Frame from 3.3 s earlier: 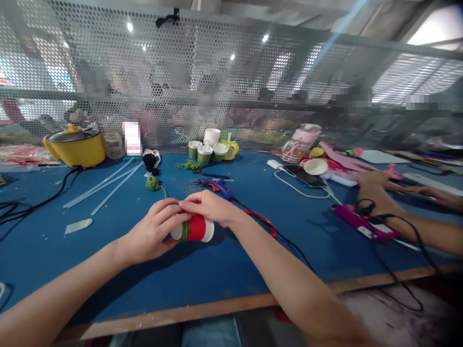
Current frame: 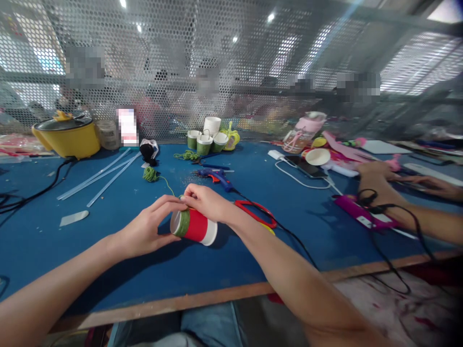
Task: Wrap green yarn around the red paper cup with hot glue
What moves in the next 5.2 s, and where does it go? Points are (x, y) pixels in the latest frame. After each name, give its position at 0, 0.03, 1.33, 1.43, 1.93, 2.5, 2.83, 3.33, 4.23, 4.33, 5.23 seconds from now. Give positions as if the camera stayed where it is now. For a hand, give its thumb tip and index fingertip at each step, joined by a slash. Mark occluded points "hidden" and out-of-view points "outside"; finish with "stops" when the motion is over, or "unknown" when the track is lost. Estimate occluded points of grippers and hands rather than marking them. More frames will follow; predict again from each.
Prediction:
red paper cup: (195, 226) (195, 226) (187, 221) (187, 222) (187, 219) (185, 222) (192, 225) (197, 230) (184, 203) (183, 203) (177, 198)
blue hot glue gun: (217, 177) (217, 177) (217, 177) (217, 177) (217, 177) (217, 177) (217, 177) (217, 177) (205, 176) (208, 174) (213, 174)
green yarn strand: (177, 197) (177, 197) (175, 193) (175, 193) (173, 194) (171, 194) (171, 184) (166, 191) (155, 190) (154, 191) (147, 187)
left hand: (180, 232)/(187, 210) (180, 232)/(187, 209) (179, 223)/(179, 203) (179, 224)/(179, 203) (178, 224)/(181, 203) (179, 220)/(179, 206) (180, 228)/(185, 201) (180, 234)/(184, 188) (171, 209)/(162, 170) (171, 209)/(163, 170) (166, 208)/(158, 163)
right hand: (181, 198)/(187, 201) (181, 197)/(187, 201) (181, 193)/(183, 196) (181, 194)/(182, 197) (181, 192)/(185, 196) (178, 196)/(181, 200) (169, 179)/(173, 183) (154, 177)/(161, 182) (204, 179)/(204, 173) (211, 178)/(214, 173) (210, 187)/(211, 192)

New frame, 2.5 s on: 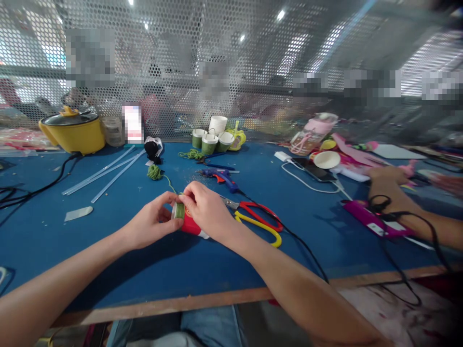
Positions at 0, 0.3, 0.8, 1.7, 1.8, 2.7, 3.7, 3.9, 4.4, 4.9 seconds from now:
red paper cup: (190, 222) (197, 225) (202, 231) (188, 203) (188, 203) (182, 198) (178, 201) (178, 201) (179, 201) (181, 204)
blue hot glue gun: (223, 178) (223, 178) (223, 178) (212, 176) (214, 174) (225, 175) (211, 198) (211, 198) (212, 197) (213, 192)
green yarn strand: (176, 193) (176, 183) (171, 190) (160, 189) (159, 189) (152, 185) (151, 183) (151, 183) (151, 184) (153, 187)
left hand: (184, 220)/(183, 206) (185, 229)/(190, 200) (185, 234)/(190, 187) (175, 208)/(167, 169) (176, 208)/(168, 169) (171, 207)/(164, 162) (170, 204)/(160, 161) (170, 204)/(160, 161) (171, 206)/(163, 162) (170, 208)/(165, 162)
right hand: (183, 195)/(186, 200) (175, 178)/(179, 182) (159, 175)/(166, 180) (210, 179)/(209, 173) (217, 178)/(219, 173) (217, 187)/(218, 193) (210, 206)/(217, 213) (210, 207)/(219, 213) (212, 204)/(217, 213) (214, 201)/(211, 208)

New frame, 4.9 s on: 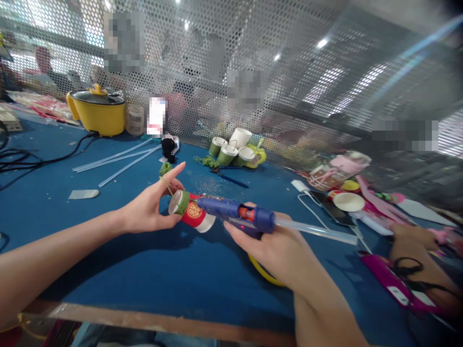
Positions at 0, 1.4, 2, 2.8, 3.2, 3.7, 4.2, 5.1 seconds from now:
red paper cup: (192, 212) (191, 213) (191, 213) (196, 217) (195, 213) (192, 210) (189, 224) (201, 234)
blue hot glue gun: (240, 213) (240, 220) (240, 221) (241, 210) (240, 196) (228, 188) (241, 197) (241, 197)
green yarn strand: (167, 186) (167, 184) (167, 185) (167, 191) (167, 188) (168, 185) (169, 192) (204, 199)
left hand: (179, 213)/(186, 163) (180, 215)/(184, 162) (180, 216)/(184, 163) (180, 222)/(189, 168) (180, 218)/(187, 165) (179, 213)/(182, 165) (181, 221)/(189, 171) (185, 234)/(195, 187)
right hand: (231, 219)/(226, 226) (233, 224)/(228, 232) (233, 224)/(229, 234) (233, 218)/(226, 219) (228, 209)/(233, 216) (228, 191)/(231, 201) (171, 200)/(172, 209) (203, 186)/(210, 197)

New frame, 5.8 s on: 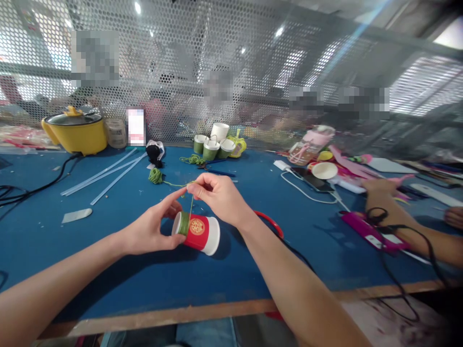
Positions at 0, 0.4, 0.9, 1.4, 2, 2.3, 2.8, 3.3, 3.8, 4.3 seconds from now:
red paper cup: (198, 231) (200, 231) (200, 230) (198, 224) (190, 225) (189, 223) (192, 224) (199, 228) (198, 230) (200, 234)
green yarn strand: (191, 191) (190, 197) (184, 196) (176, 190) (173, 193) (173, 195) (175, 191) (173, 192) (176, 196) (187, 191)
left hand: (182, 235)/(187, 189) (180, 238)/(188, 186) (182, 237)/(189, 188) (180, 231)/(191, 191) (185, 222)/(182, 188) (183, 224)/(182, 187) (182, 226)/(182, 188) (184, 235)/(193, 203) (181, 240)/(191, 214) (183, 243)/(194, 220)
right hand: (183, 185)/(194, 194) (180, 193)/(193, 202) (181, 199)/(193, 206) (184, 195)/(191, 204) (178, 200)/(183, 205) (179, 197)/(184, 203) (179, 195)/(190, 203) (182, 200)/(190, 206) (178, 200)/(190, 208) (182, 188)/(191, 196)

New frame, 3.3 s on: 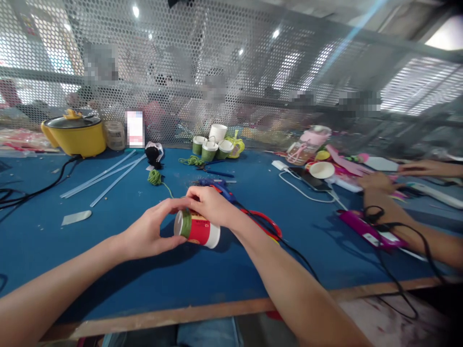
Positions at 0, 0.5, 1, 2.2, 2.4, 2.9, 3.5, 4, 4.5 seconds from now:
red paper cup: (198, 228) (197, 230) (199, 234) (182, 205) (184, 207) (191, 221) (191, 222) (192, 225) (196, 228)
green yarn strand: (171, 193) (175, 196) (186, 192) (168, 185) (168, 185) (168, 185) (168, 185) (175, 199) (180, 184)
left hand: (183, 236)/(192, 204) (180, 240)/(190, 214) (182, 243)/(193, 220) (170, 215)/(176, 198) (171, 217)/(177, 199) (177, 228)/(185, 209) (181, 226)/(179, 205) (183, 228)/(178, 208) (186, 231)/(179, 207)
right hand: (181, 200)/(189, 207) (177, 200)/(189, 209) (181, 189)/(189, 197) (216, 166)/(220, 178) (217, 168)/(218, 168) (181, 216)/(180, 210) (179, 209)/(177, 207) (181, 200)/(184, 202) (181, 187)/(183, 181)

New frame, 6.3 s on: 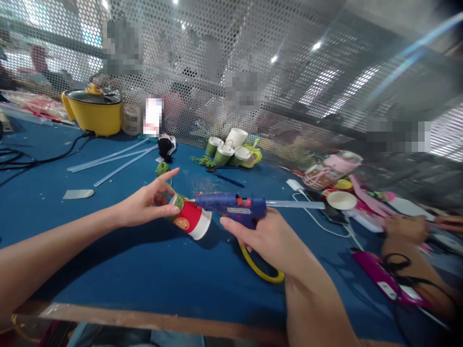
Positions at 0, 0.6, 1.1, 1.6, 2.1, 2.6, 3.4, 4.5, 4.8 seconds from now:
blue hot glue gun: (235, 206) (232, 212) (230, 213) (231, 211) (233, 211) (233, 209) (233, 208) (230, 216) (234, 211)
left hand: (178, 209)/(180, 172) (178, 214)/(182, 173) (177, 214)/(182, 171) (175, 221)/(183, 171) (176, 223)/(185, 171) stops
right hand: (220, 217)/(231, 232) (219, 223)/(218, 228) (219, 224)/(214, 224) (220, 221)/(218, 224) (221, 223)/(217, 226) (222, 219)/(216, 216) (222, 217)/(218, 220) (221, 227)/(219, 229) (221, 220)/(214, 215)

